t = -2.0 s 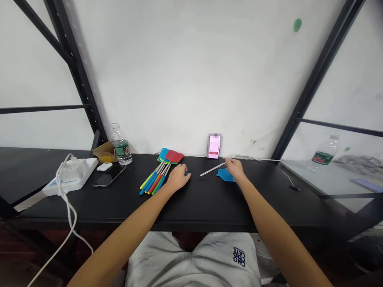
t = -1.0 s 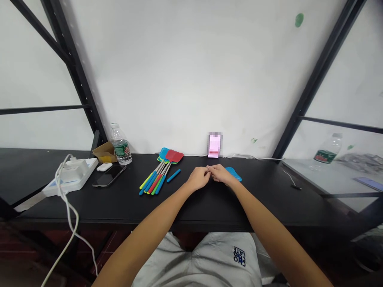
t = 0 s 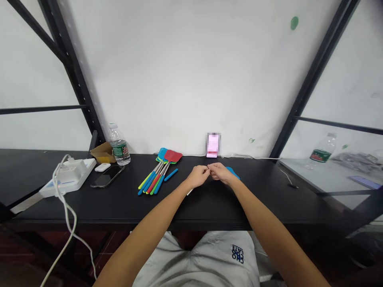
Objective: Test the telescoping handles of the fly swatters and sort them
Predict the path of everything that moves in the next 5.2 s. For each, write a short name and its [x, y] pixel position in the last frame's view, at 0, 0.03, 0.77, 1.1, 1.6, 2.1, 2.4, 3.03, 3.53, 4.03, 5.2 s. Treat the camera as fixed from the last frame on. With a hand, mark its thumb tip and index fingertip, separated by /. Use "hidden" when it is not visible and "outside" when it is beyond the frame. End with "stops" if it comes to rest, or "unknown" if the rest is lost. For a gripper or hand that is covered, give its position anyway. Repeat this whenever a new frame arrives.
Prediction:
blue fly swatter head: [232, 172] [232, 172] [232, 172] [232, 172] [225, 175] [223, 169] [224, 167] [223, 167] [222, 167] [221, 168] [212, 148]
telescoping metal rod: [191, 191] [191, 191] [209, 170] [207, 168] [207, 169] [206, 170] [207, 169] [208, 169] [208, 170] [207, 171] [201, 161]
left hand: [210, 171]/[208, 178] [210, 171]/[208, 177] [210, 174]/[205, 179] [203, 173]/[202, 175] [201, 173]/[201, 175] [202, 173]/[201, 174] [202, 172]/[201, 175] [202, 172]/[201, 176] [202, 174]/[202, 177] [202, 174]/[202, 177] [199, 165]/[199, 170]
right hand: [206, 166]/[213, 171] [206, 166]/[213, 171] [211, 163]/[219, 168] [224, 161]/[228, 166] [216, 172]/[231, 168] [227, 161]/[230, 164] [234, 158]/[234, 162] [232, 159]/[232, 162] [231, 159]/[232, 162] [229, 158]/[230, 160] unknown

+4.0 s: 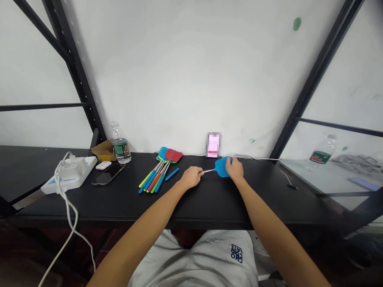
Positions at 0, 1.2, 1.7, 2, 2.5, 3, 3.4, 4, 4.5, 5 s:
blue fly swatter head: [222, 167] [215, 147] [242, 156] [248, 156] [246, 158] [247, 158] [248, 156] [245, 156] [243, 155] [233, 158]
telescoping metal rod: [208, 171] [202, 160] [212, 163] [216, 163] [215, 162] [215, 162] [214, 162] [214, 164] [215, 165] [211, 166]
blue handle grip: [172, 175] [172, 175] [172, 175] [172, 175] [171, 179] [185, 172] [197, 166] [198, 170] stops
left hand: [203, 173]/[202, 177] [200, 165]/[200, 169] [199, 169]/[199, 170] [184, 169]/[182, 165] [184, 171]/[185, 167] [185, 172]/[184, 168] [198, 169]/[199, 166] [200, 170]/[201, 169] [204, 172]/[202, 172] [204, 171]/[203, 171]

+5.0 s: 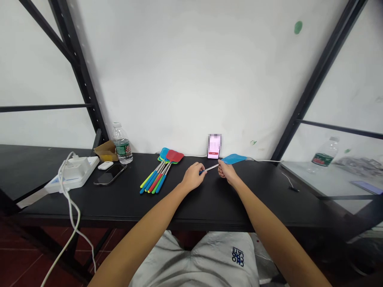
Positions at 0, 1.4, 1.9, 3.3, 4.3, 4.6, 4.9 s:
blue fly swatter head: [235, 159] [232, 157] [227, 161] [228, 157] [234, 155] [243, 154] [245, 156]
blue handle grip: [201, 171] [201, 172] [181, 179] [180, 183] [180, 182] [177, 181] [176, 181]
right hand: [217, 159]/[223, 167] [215, 158]/[221, 167] [209, 163]/[214, 170] [211, 160]/[218, 166] [216, 158]/[224, 165] [224, 156]/[231, 164] [228, 157]/[235, 164]

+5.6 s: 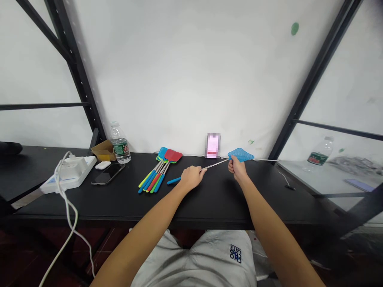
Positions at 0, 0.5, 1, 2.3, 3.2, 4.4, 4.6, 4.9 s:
blue fly swatter head: [241, 155] [240, 155] [235, 156] [226, 159] [240, 153] [233, 152] [236, 154] [234, 157]
right hand: [230, 155]/[234, 162] [228, 156]/[232, 163] [224, 158]/[228, 164] [213, 160]/[217, 169] [220, 156]/[225, 164] unknown

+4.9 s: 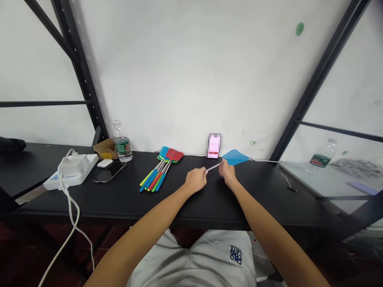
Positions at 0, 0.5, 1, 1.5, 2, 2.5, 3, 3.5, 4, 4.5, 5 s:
blue fly swatter head: [235, 157] [233, 151] [241, 143] [229, 155] [231, 163] stops
telescoping metal rod: [214, 167] [215, 163] [228, 157] [237, 171] [238, 173] [240, 174] stops
blue handle grip: hidden hidden [218, 169] [246, 187] [249, 191] [250, 190] [255, 190] stops
red fly swatter: [165, 167] [165, 167] [165, 167] [165, 167] [165, 167] [165, 167] [165, 167] [170, 161] [171, 161] [195, 164] [196, 171]
left hand: [206, 172]/[205, 175] [207, 170]/[206, 173] [212, 172]/[209, 176] [208, 170]/[206, 177] [208, 170]/[206, 177] [206, 169]/[205, 174] [173, 158]/[172, 159] [168, 165]/[166, 163] [171, 162]/[169, 163] [196, 164]/[192, 169] [201, 167]/[198, 174]
right hand: [221, 158]/[225, 166] [209, 161]/[212, 170] [224, 154]/[223, 162] [231, 167]/[237, 175] [233, 176]/[240, 180] [236, 176]/[241, 177] [237, 172]/[242, 174] [218, 168]/[220, 173] [216, 171]/[218, 175] [213, 169]/[216, 175] [213, 166]/[214, 171]

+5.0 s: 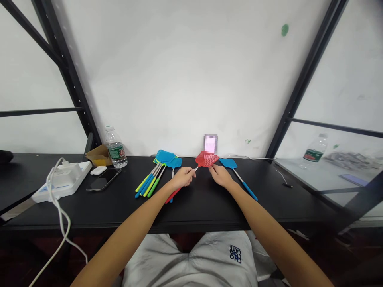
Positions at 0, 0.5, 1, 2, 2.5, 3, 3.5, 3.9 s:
red fly swatter: [191, 174] [196, 177] [207, 187] [211, 185] [197, 189] [191, 178] [202, 180] [206, 182]
blue fly swatter: [173, 173] [173, 173] [173, 173] [164, 172] [162, 176] stops
left hand: [197, 169]/[194, 176] [202, 177]/[197, 181] [203, 177]/[199, 184] [187, 170]/[182, 175] [203, 177]/[197, 183] [198, 176]/[197, 182] [202, 182]/[198, 188] [206, 186]/[200, 190]
right hand: [210, 167]/[210, 172] [208, 165]/[208, 169] [213, 163]/[214, 170] [215, 163]/[217, 167] [207, 168]/[205, 169] [208, 165]/[211, 170] [215, 163]/[216, 169] [216, 162]/[216, 169]

